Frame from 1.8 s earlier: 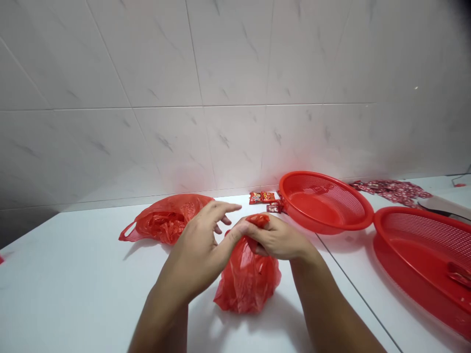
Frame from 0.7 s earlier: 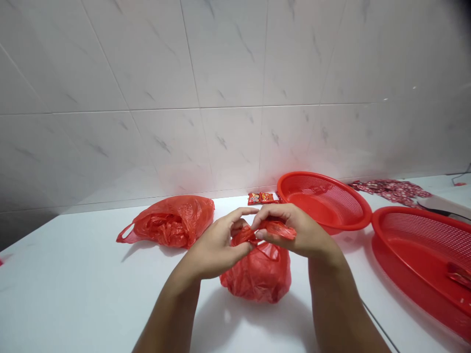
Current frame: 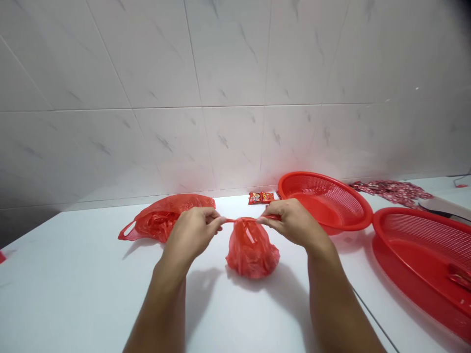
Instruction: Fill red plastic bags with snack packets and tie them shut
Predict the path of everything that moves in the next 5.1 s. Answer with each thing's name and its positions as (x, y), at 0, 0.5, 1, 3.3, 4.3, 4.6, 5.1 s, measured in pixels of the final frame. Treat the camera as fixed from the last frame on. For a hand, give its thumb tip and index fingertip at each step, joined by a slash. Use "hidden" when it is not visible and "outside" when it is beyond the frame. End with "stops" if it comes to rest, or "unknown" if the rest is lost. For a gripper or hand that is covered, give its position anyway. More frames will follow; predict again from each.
red plastic bag: (252, 249) (247, 246) (256, 258) hidden hidden hidden hidden
red plastic bag: hidden hidden hidden hidden (213, 237) (231, 232) (236, 247)
left hand: (223, 220)/(220, 230) (230, 211)/(227, 221) (269, 248)/(263, 226) (112, 284)/(116, 274) (223, 257)/(230, 251) (229, 255)/(232, 256) (223, 265)/(227, 263)
right hand: (257, 220)/(265, 228) (247, 221)/(251, 237) (254, 209)/(262, 224) (247, 226)/(250, 235) (225, 254)/(217, 233) (243, 231)/(244, 229) (246, 227)/(247, 221)

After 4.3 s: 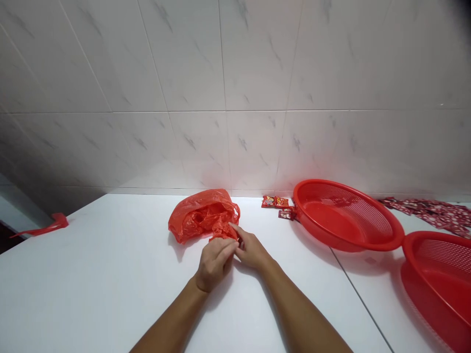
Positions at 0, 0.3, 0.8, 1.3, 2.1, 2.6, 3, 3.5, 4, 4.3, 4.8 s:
red plastic bag: (224, 230) (242, 228) (245, 243) (235, 235) (235, 241) (229, 242) (227, 243) (232, 240) (233, 240) (232, 240) (235, 247)
left hand: (232, 250)/(239, 246) (238, 250)/(240, 250) (232, 259)/(235, 257) (225, 245)/(209, 223) (232, 245)/(242, 240) (232, 252)/(218, 229) (234, 255)/(219, 230) (225, 246)/(221, 227) (232, 247)/(231, 235) (237, 256)/(228, 237) (242, 271)/(237, 247)
right hand: (234, 249)/(229, 228) (253, 230)/(254, 228) (256, 226)/(258, 220) (255, 231)/(254, 231) (256, 233)/(256, 234) (248, 238)/(248, 237) (243, 237)/(239, 232) (249, 239)/(248, 226) (253, 240)/(251, 228) (248, 232)/(248, 224) (240, 241)/(241, 228)

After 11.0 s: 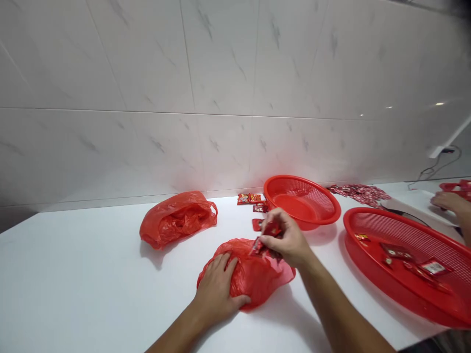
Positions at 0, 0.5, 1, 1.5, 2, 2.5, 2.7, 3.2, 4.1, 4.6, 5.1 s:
red plastic bag: (247, 273) (233, 265) (236, 264) (231, 265) (233, 263) (233, 261) (235, 261) (235, 261) (234, 260) (230, 245) (235, 239)
handful of red snack packets: (266, 238) (244, 242) (245, 244) (238, 252) (230, 257) (230, 259) (232, 258) (233, 258) (233, 258) (231, 244) hidden
left hand: (245, 301)/(236, 259) (236, 283)/(228, 260) (223, 261)/(225, 270) (207, 258)/(202, 242) (208, 249)/(206, 249) (209, 248)/(207, 248) (210, 249)/(207, 249) (210, 249)/(207, 249) (204, 245)/(198, 244) (200, 205)/(193, 201) (201, 202)/(201, 204)
right hand: (261, 239)/(271, 228) (237, 247)/(245, 241) (242, 246)/(252, 241) (238, 254)/(242, 248) (229, 262)/(230, 249) (236, 247)/(235, 245) (242, 240)/(239, 240) (249, 235)/(244, 240) (260, 243)/(264, 229) (260, 205)/(261, 214) (250, 197)/(247, 189)

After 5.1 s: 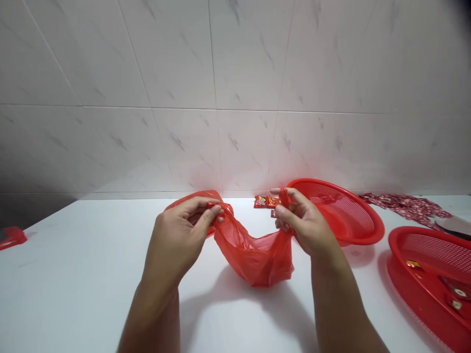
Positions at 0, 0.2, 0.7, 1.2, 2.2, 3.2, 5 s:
red plastic bag: (258, 257) (250, 252) (257, 266) (251, 270) (246, 266) (252, 263) hidden
left hand: (220, 207)/(219, 209) (209, 201)/(207, 211) (263, 233)/(259, 239) (247, 224)/(243, 231) (250, 220)/(248, 237) (258, 221)/(250, 197) (164, 293)/(169, 281)
right hand: (276, 206)/(272, 194) (290, 191)/(283, 186) (232, 252)/(242, 246) (250, 211)/(249, 232) (251, 225)/(248, 227) (263, 200)/(260, 221) (261, 245)/(255, 239)

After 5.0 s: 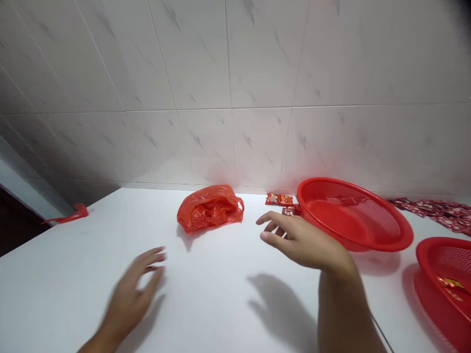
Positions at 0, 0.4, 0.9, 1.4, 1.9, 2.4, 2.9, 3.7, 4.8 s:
red plastic bag: hidden hidden (224, 196) (244, 236) (246, 232) (233, 231) (237, 216) (254, 252) (278, 296)
left hand: (180, 263)/(184, 254) (219, 211)/(220, 210) (217, 220)/(218, 216) (238, 252)/(239, 235) (219, 236)/(219, 241) (212, 236)/(204, 247) (204, 228)/(200, 223) unknown
right hand: (261, 232)/(257, 227) (259, 232)/(263, 236) (260, 219)/(260, 224) (255, 229)/(256, 230) (274, 211)/(272, 214) (247, 235)/(241, 218) (266, 227)/(263, 217) (291, 238)/(287, 220) (295, 325)/(278, 268)

